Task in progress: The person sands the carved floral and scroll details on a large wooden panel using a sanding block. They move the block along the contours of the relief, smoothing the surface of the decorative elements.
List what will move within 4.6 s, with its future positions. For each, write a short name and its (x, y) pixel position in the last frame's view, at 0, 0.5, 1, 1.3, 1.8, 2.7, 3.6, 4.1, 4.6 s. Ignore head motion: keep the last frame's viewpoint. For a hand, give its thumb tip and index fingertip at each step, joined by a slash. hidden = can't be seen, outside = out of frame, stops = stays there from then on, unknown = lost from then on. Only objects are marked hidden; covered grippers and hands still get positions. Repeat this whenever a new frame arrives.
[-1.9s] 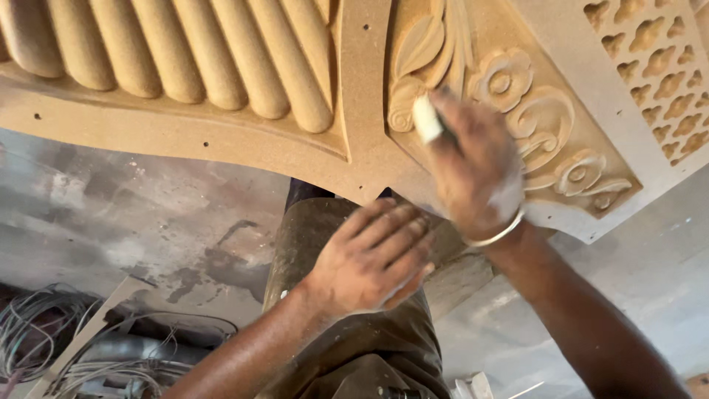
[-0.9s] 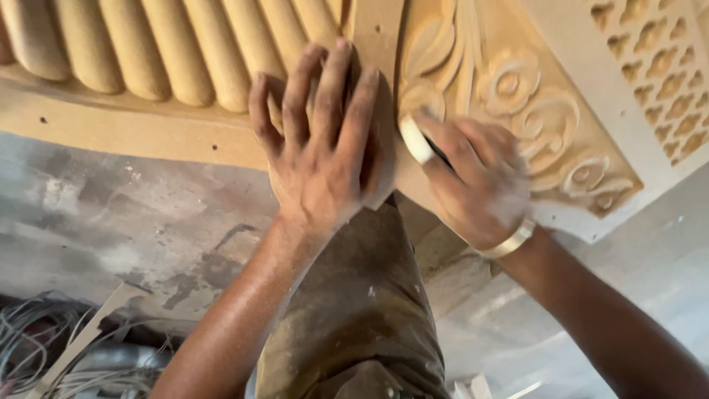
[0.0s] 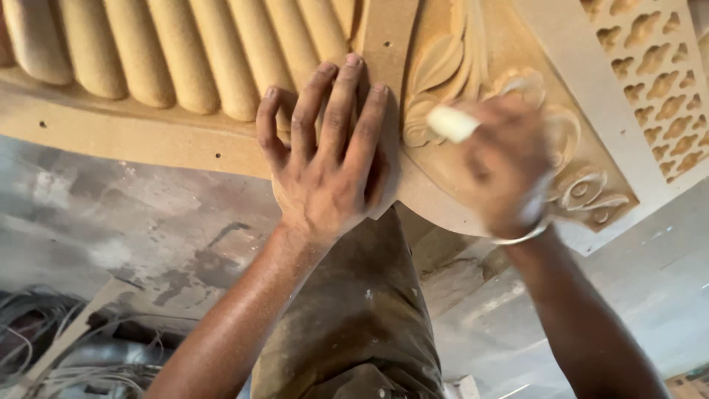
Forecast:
small dark folded sandpaper: (428, 135) (443, 124) (411, 132) (414, 136) (435, 124) (478, 98) (468, 130) (450, 152) (455, 140)
left hand: (369, 137)/(376, 79) (372, 135)/(378, 78) (384, 147)/(377, 93) (382, 152)/(376, 97) (373, 144)/(372, 94) (373, 135)/(375, 86) (368, 134)/(366, 77) (386, 127)/(389, 59) (382, 118)/(386, 55)
right hand: (458, 112)/(447, 105) (444, 130)/(448, 126) (449, 136)/(447, 127) (435, 122)/(438, 122) (457, 112)/(462, 107) (459, 108)/(466, 100) (465, 122)/(475, 119) (438, 135)/(451, 136) (438, 118)/(449, 120)

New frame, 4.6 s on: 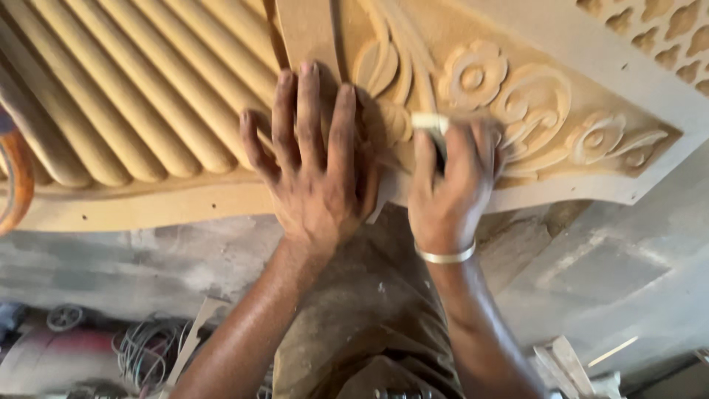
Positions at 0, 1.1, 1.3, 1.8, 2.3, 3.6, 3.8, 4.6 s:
small dark folded sandpaper: (435, 144) (433, 126) (480, 138) (420, 110) (395, 118) (378, 105) (370, 111) (394, 113)
left hand: (359, 139)/(344, 84) (366, 135)/(350, 81) (374, 146)/(365, 90) (361, 158)/(360, 110) (348, 164)/(327, 118) (362, 142)/(287, 88) stops
right hand: (413, 126)/(425, 125) (419, 132)/(439, 140) (440, 134)/(440, 125) (405, 124)/(441, 72) (390, 110)/(405, 101) (387, 106)/(400, 99) (378, 89)/(394, 92) (413, 121)/(400, 102)

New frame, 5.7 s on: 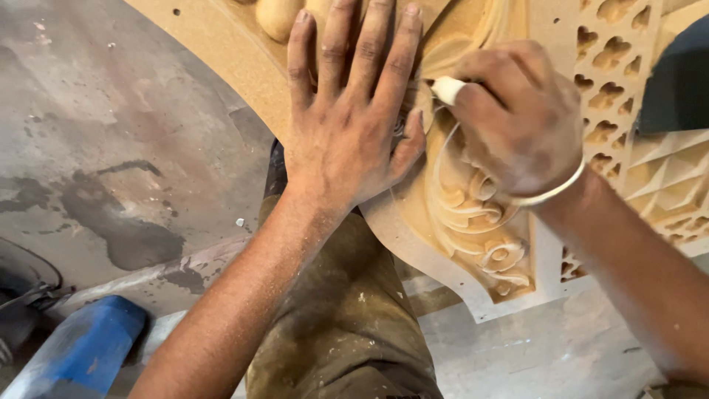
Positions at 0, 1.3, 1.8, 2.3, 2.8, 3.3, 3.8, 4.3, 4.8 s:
small dark folded sandpaper: (435, 91) hidden hidden hidden hidden (425, 167) (446, 205) (448, 216) (426, 130)
left hand: (415, 112)/(411, 7) (406, 106)/(393, 2) (411, 100)/outside (409, 96)/outside (396, 82)/outside (389, 76)/(412, 2) (382, 79)/(408, 25) (387, 69)/(411, 19) (381, 59)/(402, 14)
right hand: (466, 84)/(477, 82) (457, 126)/(469, 93) (469, 92)/(457, 93) (433, 114)/(442, 91) (455, 119)/(449, 91) (433, 187)/(439, 169) (442, 226)/(446, 213) (435, 204)/(427, 181) (428, 176)/(430, 156)

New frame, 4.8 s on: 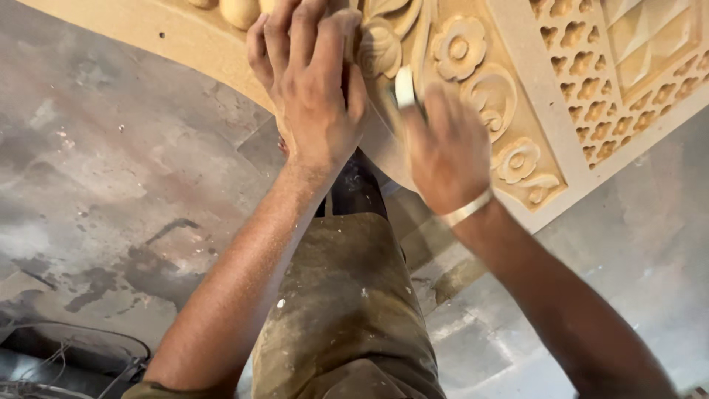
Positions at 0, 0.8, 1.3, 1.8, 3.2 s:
small dark folded sandpaper: (403, 102) (411, 119) (432, 155) (415, 130) (442, 151)
left hand: (346, 57)/(349, 16) (361, 63)/(356, 17) (366, 59)/(359, 15) (367, 58)/(360, 16) (340, 38)/outside
right hand: (418, 140)/(414, 122) (420, 151)/(429, 151) (432, 160)/(427, 151) (430, 153)/(425, 141) (474, 158)/(454, 146)

